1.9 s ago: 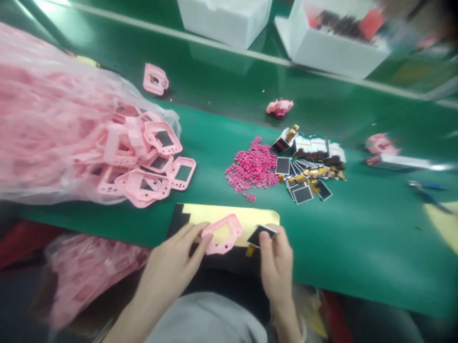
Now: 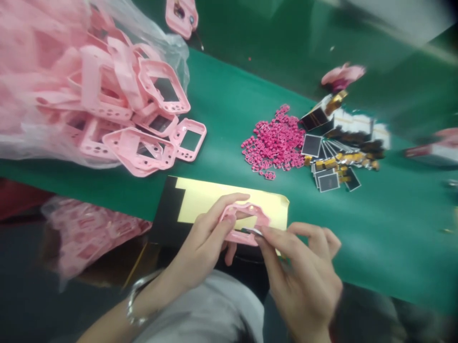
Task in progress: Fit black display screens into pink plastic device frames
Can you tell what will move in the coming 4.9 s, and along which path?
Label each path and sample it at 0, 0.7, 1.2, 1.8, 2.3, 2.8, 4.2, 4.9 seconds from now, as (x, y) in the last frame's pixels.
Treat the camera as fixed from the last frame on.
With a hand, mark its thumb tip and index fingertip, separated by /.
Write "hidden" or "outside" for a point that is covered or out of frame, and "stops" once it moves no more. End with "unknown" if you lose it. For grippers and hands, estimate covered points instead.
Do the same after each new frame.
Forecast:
pink plastic device frame: (245, 224) (242, 223) (250, 231) (241, 235) (184, 213) (229, 207) (208, 174) (222, 177)
black display screen with ribbon cable: (252, 232) (253, 233) (253, 235) (244, 235) (191, 211) (232, 206) (210, 172) (224, 178)
small magenta button piece: (269, 175) (269, 175) (269, 175) (269, 175) (269, 175) (271, 177) (199, 186) hidden
left hand: (241, 209)/(249, 202) (260, 212)/(252, 212) (254, 213)/(251, 212) (240, 223)/(245, 219) (184, 207)/(186, 200) (213, 191)/(226, 190) (193, 171)/(196, 162) (210, 170)/(218, 163)
right hand: (266, 230)/(262, 235) (257, 229)/(251, 222) (255, 238)/(260, 214) (252, 226)/(246, 208) (245, 225)/(248, 199) (273, 176)/(274, 179) (221, 195)/(221, 181) (254, 205)/(254, 196)

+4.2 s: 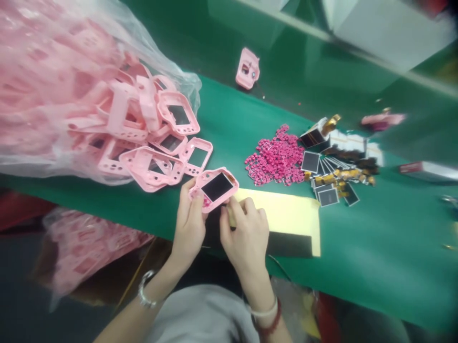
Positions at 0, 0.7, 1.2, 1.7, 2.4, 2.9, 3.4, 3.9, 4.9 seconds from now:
pink plastic device frame: (215, 189) (227, 192) (230, 197) (231, 199) (244, 221) (245, 223) (252, 234) (358, 234) (371, 238)
black display screen with ribbon cable: (217, 187) (230, 193) (232, 198) (233, 200) (244, 222) (246, 224) (252, 233) (356, 235) hidden
small black foam pad: hidden (252, 215) (256, 209) (267, 202) (252, 221) (251, 223) hidden hidden hidden
black display screen with ribbon cable: (328, 197) (328, 197) (328, 197) (328, 197) (328, 197) (328, 197) (328, 197) (328, 197) (326, 214)
left hand: (202, 187)/(204, 177) (217, 186)/(225, 179) (220, 189)/(229, 183) (221, 190)/(229, 184) (238, 208)/(249, 202) (239, 211)/(250, 204) (245, 221)/(254, 212) (206, 142)/(207, 144) (228, 201)/(226, 206)
right hand: (226, 209)/(226, 195) (258, 220)/(258, 211) (261, 218)/(258, 216) (271, 210)/(270, 211) (261, 225)/(256, 235) (259, 223)/(257, 229) (257, 231)/(266, 221) (359, 224)/(379, 218) (329, 227)/(326, 211)

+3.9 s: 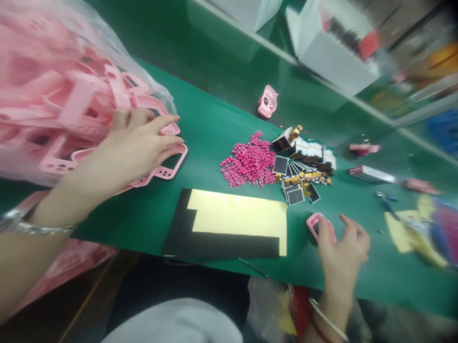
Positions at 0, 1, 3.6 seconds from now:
black display screen with ribbon cable: (295, 196) (293, 211) (254, 212)
left hand: (178, 144)/(180, 146) (199, 202)/(199, 208) unknown
right hand: (319, 218)/(334, 213) (296, 223)/(294, 209) (261, 210)/(265, 208)

